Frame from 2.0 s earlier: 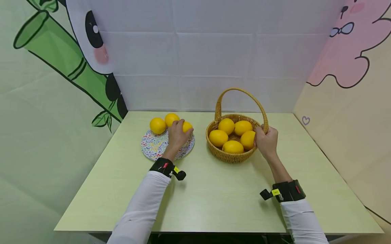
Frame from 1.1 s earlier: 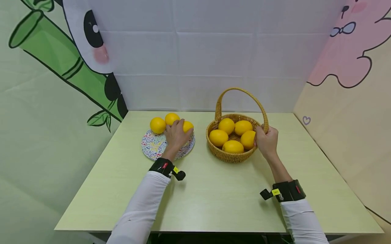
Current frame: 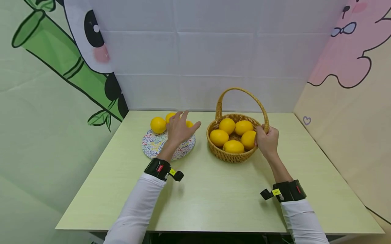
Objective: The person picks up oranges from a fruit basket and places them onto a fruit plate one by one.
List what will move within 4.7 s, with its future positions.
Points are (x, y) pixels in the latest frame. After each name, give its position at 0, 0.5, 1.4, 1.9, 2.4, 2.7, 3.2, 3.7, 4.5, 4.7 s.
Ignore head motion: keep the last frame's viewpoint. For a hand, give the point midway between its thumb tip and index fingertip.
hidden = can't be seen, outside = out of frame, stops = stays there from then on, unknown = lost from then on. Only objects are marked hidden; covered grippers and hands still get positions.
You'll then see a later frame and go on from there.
yellow orange: (219, 138) (219, 138) (219, 138) (219, 138) (220, 137) (221, 138) (220, 138) (223, 136) (224, 129) (223, 128)
left hand: (188, 117) (201, 118) (222, 131) (222, 136) (220, 139) (220, 140) (220, 141) (223, 138) (223, 131) (221, 130)

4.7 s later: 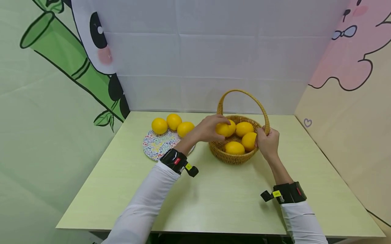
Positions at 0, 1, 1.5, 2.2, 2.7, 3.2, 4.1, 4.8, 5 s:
yellow orange: (223, 129) (197, 125) (180, 125) (157, 129) (152, 135) (151, 138) stops
left hand: (221, 131) (198, 125) (181, 126) (158, 131) (154, 135) (154, 139) (154, 139) (156, 136) (157, 133)

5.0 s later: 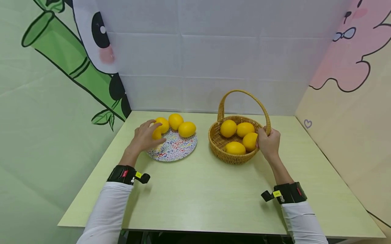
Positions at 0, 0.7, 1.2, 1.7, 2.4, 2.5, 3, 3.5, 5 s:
yellow orange: (235, 148) (235, 148) (235, 148) (235, 148) (235, 148) (235, 148) (235, 148) (236, 148) (235, 140)
left hand: (158, 132) (176, 126) (199, 127) (221, 132) (237, 134) (238, 134) (238, 142) (239, 149) (236, 137)

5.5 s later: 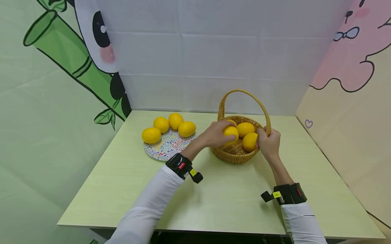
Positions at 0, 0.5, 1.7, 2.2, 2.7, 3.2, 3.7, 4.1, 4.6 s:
yellow orange: (229, 135) (220, 131) (180, 124) (172, 125) (170, 128) (172, 128) (172, 132) stops
left hand: (230, 132) (220, 127) (181, 122) (171, 123) (172, 126) (174, 128) (175, 132) stops

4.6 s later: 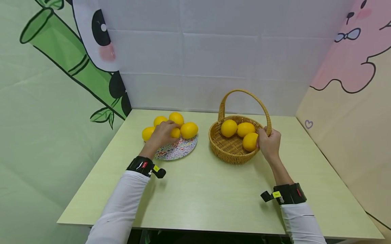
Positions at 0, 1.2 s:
left hand: (174, 133) (184, 122)

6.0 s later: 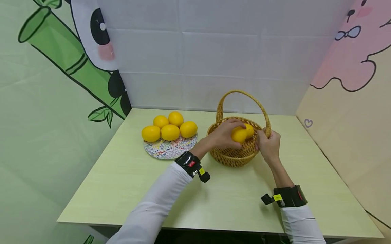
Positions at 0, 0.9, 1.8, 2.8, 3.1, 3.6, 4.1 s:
yellow orange: (238, 134) (203, 120) (189, 136) (191, 138) (191, 138) (191, 136) hidden
left hand: (237, 137) (203, 122) (189, 138) (190, 140) (191, 139) (195, 133) (210, 127)
right hand: (254, 136) (258, 128) stops

